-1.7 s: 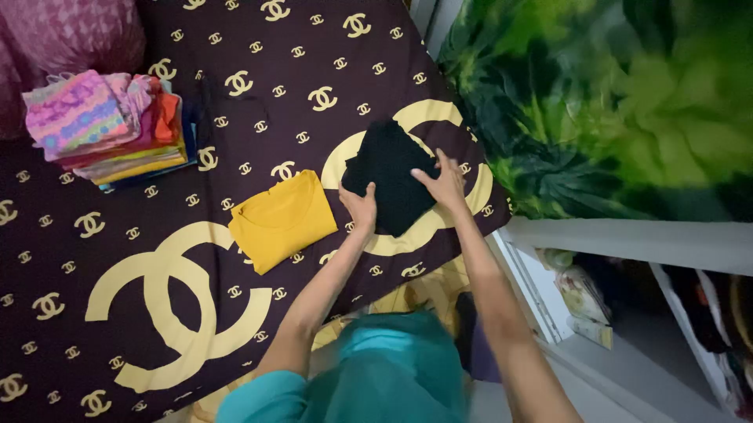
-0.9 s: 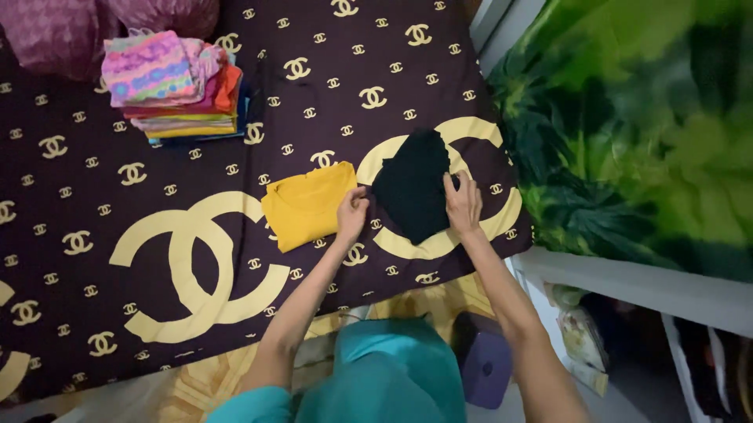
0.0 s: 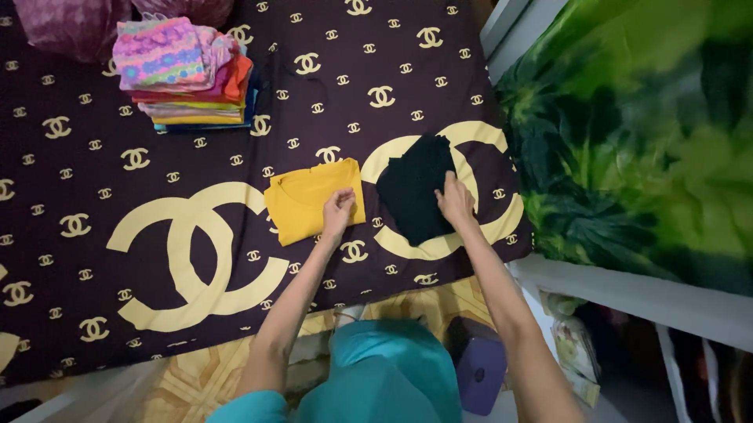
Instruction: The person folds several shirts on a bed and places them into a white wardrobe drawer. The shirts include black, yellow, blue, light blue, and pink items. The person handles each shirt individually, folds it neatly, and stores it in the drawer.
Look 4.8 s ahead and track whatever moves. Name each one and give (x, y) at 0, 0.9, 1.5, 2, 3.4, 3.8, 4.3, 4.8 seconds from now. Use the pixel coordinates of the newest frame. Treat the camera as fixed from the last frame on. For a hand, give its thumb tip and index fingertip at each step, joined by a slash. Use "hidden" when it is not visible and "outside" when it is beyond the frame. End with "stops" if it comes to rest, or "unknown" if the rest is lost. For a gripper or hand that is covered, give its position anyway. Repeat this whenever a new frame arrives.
black garment: (418, 188) (378, 217) (377, 217) (378, 217) (378, 215) (371, 216) (376, 215) (369, 218)
left hand: (353, 198)/(351, 188) (311, 200)/(307, 200) (307, 209)/(301, 208) (312, 191)/(302, 178) (389, 182)/(385, 175) (383, 177)/(370, 171) (398, 181)/(394, 171) (377, 196)/(361, 176)
right hand: (436, 192)/(447, 181) (440, 188)/(441, 183) (440, 188)/(439, 177) (416, 199)/(422, 186) (430, 199)/(447, 183) (426, 183)/(440, 177) (469, 173)/(458, 175) (422, 200)/(440, 169)

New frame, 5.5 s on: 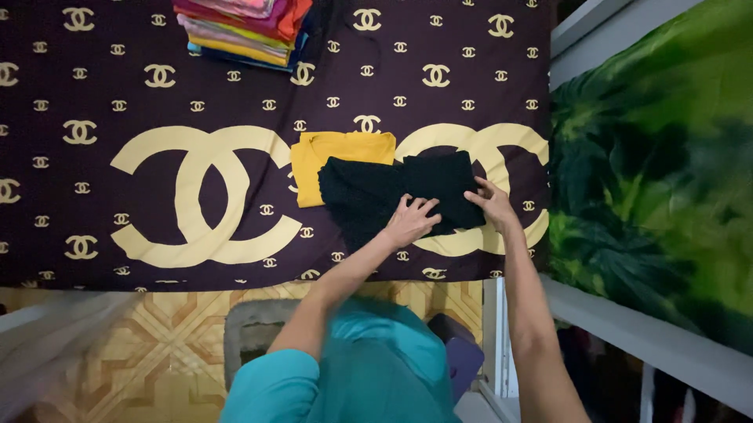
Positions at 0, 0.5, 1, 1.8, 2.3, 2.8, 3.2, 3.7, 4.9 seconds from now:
black garment: (400, 197) (399, 198) (375, 203) (361, 205) (403, 202) stops
left hand: (433, 222)/(437, 218) (416, 244)/(419, 237) (307, 213)/(312, 209) (312, 207)/(317, 206) (309, 207)/(312, 203) (309, 205)/(311, 202) (310, 205)/(311, 202) (313, 208)/(311, 204) (317, 210)/(313, 202)
right hand: (462, 193)/(474, 177) (453, 199)/(472, 177) (410, 216)/(429, 196) (357, 224)/(369, 197) (468, 192)/(479, 181) (441, 196)/(445, 181) (398, 204)/(418, 180) (418, 223)/(431, 195) (432, 194)/(441, 176)

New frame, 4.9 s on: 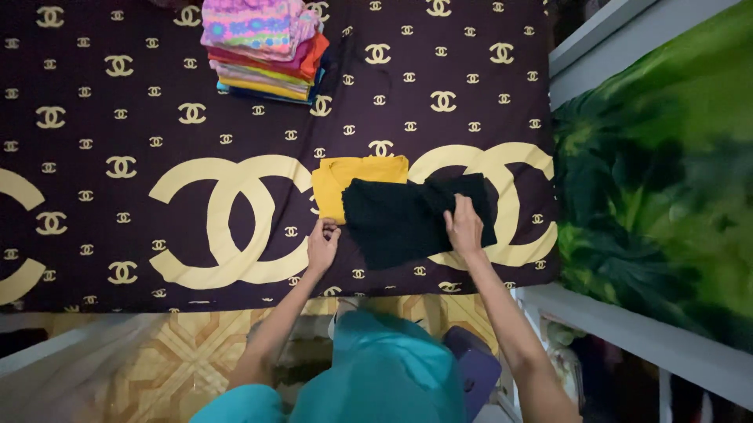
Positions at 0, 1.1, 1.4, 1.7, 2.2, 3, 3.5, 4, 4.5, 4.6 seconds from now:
black garment: (416, 217) (416, 221) (414, 220) (411, 222) (384, 221) (391, 228) (498, 209) (467, 225) (472, 230) (471, 230)
left hand: (338, 230)/(335, 223) (342, 236)/(336, 224) (341, 237)/(334, 225) (342, 238)/(335, 226) (337, 234)/(333, 225) (335, 231)/(334, 225) (354, 233)/(354, 228) (382, 226)/(383, 222) (420, 200)/(422, 195) (420, 201)/(422, 195)
right hand: (446, 212)/(454, 194) (450, 232)/(448, 227) (477, 212)/(495, 199) (455, 224)/(478, 215) (362, 251)/(375, 241) (403, 239)/(413, 225) (476, 243)/(491, 207) (508, 240)/(513, 241) (488, 243)/(497, 266) (481, 240)/(493, 263)

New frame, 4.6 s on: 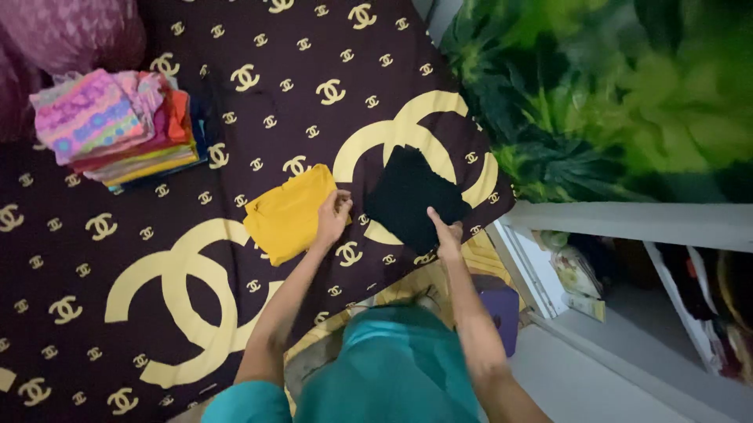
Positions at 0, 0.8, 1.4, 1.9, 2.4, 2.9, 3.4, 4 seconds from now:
black garment: (414, 200) (509, 235) outside outside outside outside outside outside
left hand: (350, 201)/(349, 195) (382, 182)/(389, 181) (671, 268)/(691, 274) outside outside outside outside outside
right hand: (425, 206)/(450, 219) (533, 251)/(518, 246) outside outside outside outside outside outside

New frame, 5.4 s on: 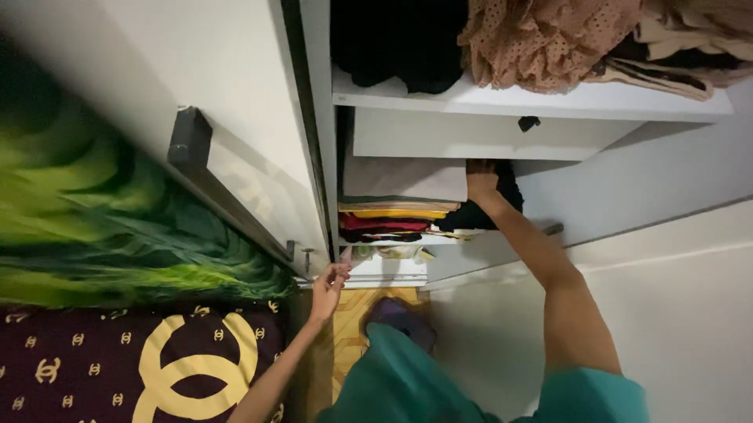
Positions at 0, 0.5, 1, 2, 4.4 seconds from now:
left hand: (342, 273)/(348, 267) (339, 282)/(342, 274) (336, 288)/(340, 277) (350, 268)/(357, 271) outside
right hand: (472, 159)/(469, 178) (475, 158)/(479, 165) (478, 175)/(487, 170) (464, 174)/(482, 160) (326, 343)/(335, 338)

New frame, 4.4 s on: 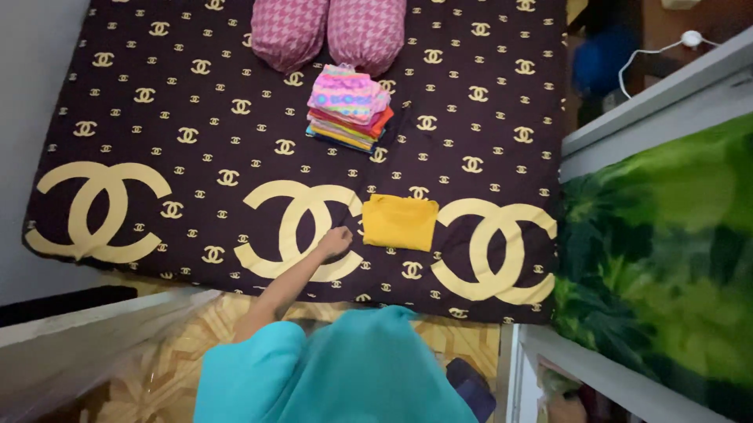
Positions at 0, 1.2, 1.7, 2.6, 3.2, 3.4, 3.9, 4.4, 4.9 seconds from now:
yellow shirt: (400, 222) (395, 207) (404, 208) (419, 220) (395, 213) (396, 220) (398, 217) (396, 211) (393, 210)
left hand: (353, 237)/(353, 236) (392, 216)/(393, 204) (403, 205)/(403, 195) (397, 202)/(394, 200) (374, 219)/(368, 193) (374, 207)/(372, 195) (368, 187)/(367, 188) (366, 184)/(363, 185) (380, 213)/(381, 194)
right hand: (555, 402)/(555, 410) (436, 197)/(436, 204) (410, 190)/(407, 192) (439, 209)/(451, 210) (424, 212)/(430, 208) (421, 238)/(422, 238) (436, 207)/(439, 205) (402, 224)/(417, 207) (404, 217)/(419, 198)

